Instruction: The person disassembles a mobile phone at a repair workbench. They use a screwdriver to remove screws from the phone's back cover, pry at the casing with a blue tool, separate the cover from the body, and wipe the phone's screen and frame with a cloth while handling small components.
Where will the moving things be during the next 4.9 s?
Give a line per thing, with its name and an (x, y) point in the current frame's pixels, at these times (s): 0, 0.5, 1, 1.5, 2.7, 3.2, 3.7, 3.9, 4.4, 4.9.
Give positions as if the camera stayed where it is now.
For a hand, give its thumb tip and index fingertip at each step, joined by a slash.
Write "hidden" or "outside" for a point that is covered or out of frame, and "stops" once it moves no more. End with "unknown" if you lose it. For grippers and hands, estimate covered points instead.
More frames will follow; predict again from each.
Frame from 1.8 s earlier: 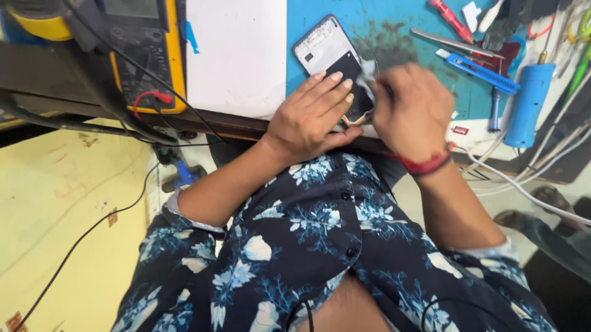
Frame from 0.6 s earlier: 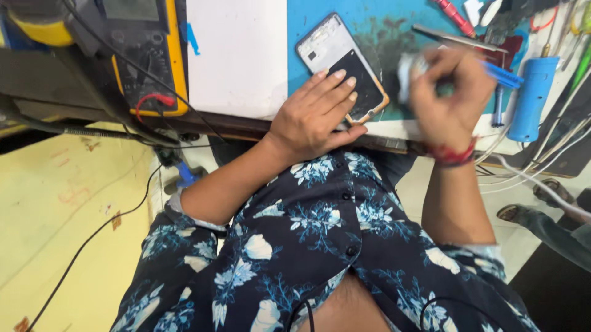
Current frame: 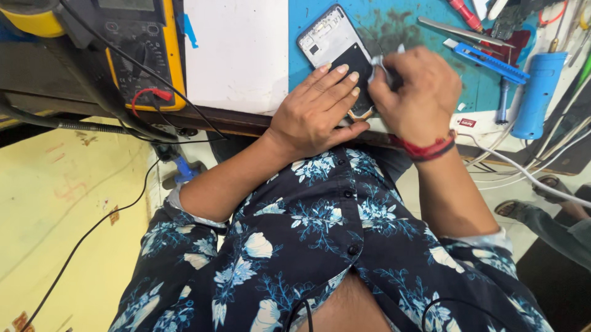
opened mobile phone frame: (340, 61) (342, 63) (339, 58) (352, 66) (355, 70) (351, 75) (349, 75) (348, 75) stops
light blue-grey wiping cloth: (380, 66) (387, 63) (372, 34) (543, 46) (531, 41) stops
blue utility knife: (488, 62) (488, 62) (488, 62) (488, 62) (468, 69) (454, 68) (437, 66) hidden hidden hidden
left hand: (363, 125)/(353, 91) (364, 124)/(353, 90) (361, 124)/(353, 90) (334, 114)/(374, 57) (346, 139)/(335, 68) stops
right hand: (382, 74)/(388, 73) (383, 84)/(392, 79) (366, 53)/(374, 50) (545, 72)/(571, 44) (444, 60)/(452, 54) (368, 30)/(363, 20) (359, 35)/(351, 27) (362, 30)/(356, 19) stops

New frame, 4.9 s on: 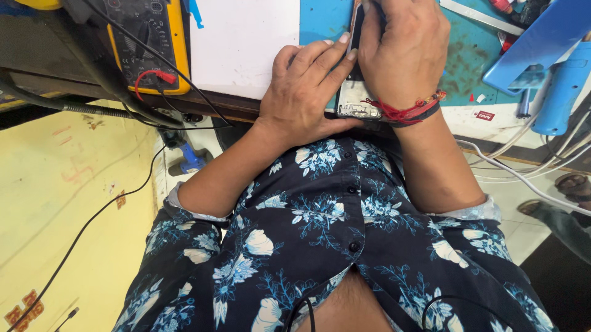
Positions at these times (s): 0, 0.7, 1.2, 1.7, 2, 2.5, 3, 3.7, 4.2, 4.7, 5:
blue utility knife: hidden hidden hidden hidden hidden hidden (455, 52) (456, 58) (457, 47) (461, 55) (448, 65)
right hand: (380, 14)/(371, 1) (379, 13)/(372, 0) (377, 7)/outside (374, 10)/(368, 3) (377, 13)/(372, 4) (379, 9)/outside (378, 19)/(369, 8) (379, 8)/(374, 2) (372, 10)/(368, 3) (372, 43)/(363, 43) (367, 26)/(363, 20)

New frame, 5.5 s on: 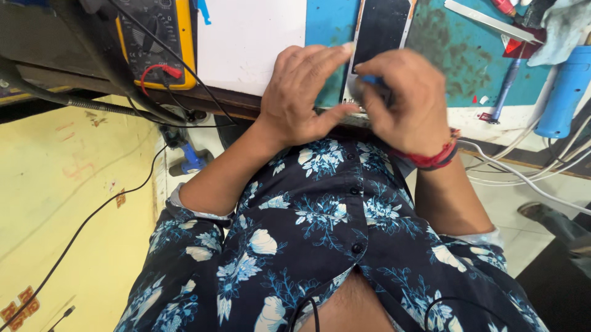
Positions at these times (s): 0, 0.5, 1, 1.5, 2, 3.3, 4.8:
opened mobile phone frame: (379, 44) (372, 52) (367, 53) (371, 51) (365, 58) (369, 39) (375, 39)
blue utility knife: (377, 85) (400, 14) (439, 10) (480, 7) (464, 51) (475, 25) hidden
left hand: (356, 112)/(345, 55) (364, 106)/(337, 51) (363, 125)/(348, 39) (362, 124)/(349, 39) (361, 121)/(348, 39) (353, 101)/(347, 37) (361, 103)/(349, 27)
right hand: (362, 85)/(365, 76) (390, 16)/(387, 10) (391, 7)/outside (396, 18)/(372, 5) (381, 56)/(364, 46) (394, 32)/(375, 20) unknown

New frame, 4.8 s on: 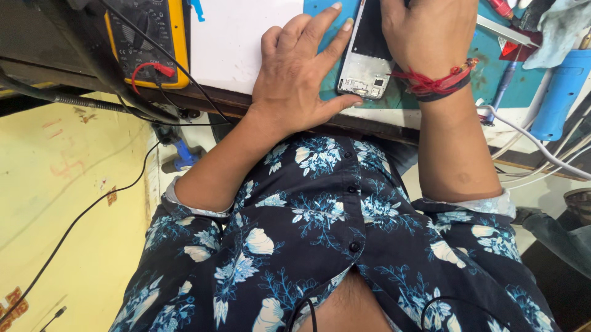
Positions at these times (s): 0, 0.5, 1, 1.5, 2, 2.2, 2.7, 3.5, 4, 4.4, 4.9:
blue utility knife: hidden hidden hidden (458, 68) (379, 47) (380, 48) (380, 53) (449, 86) (445, 92) (443, 93) (443, 87)
left hand: (358, 103)/(346, 25) (358, 103)/(345, 26) (357, 103)/(345, 27) (356, 102)/(346, 25) (355, 103)/(347, 25) (356, 102)/(346, 26) (352, 103)/(345, 27) (349, 100)/(345, 28) (346, 99)/(346, 28) (341, 96)/(345, 28) (343, 93)/(346, 30)

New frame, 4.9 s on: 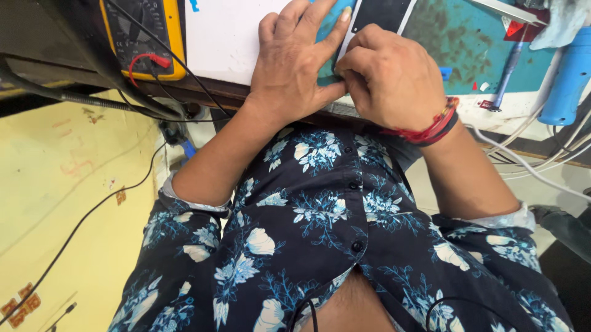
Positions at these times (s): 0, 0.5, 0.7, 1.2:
opened mobile phone frame: (374, 18) (373, 24) (371, 27) (379, 32)
blue utility knife: (444, 72) (423, 57) (437, 69) (495, 0)
left hand: (343, 85)/(343, 19) (370, 94)/(342, 2) (363, 79)/(343, 6) (341, 72)/(346, 6)
right hand: (347, 75)/(347, 73) (406, 55)/(404, 42) (427, 63)/(432, 48) outside

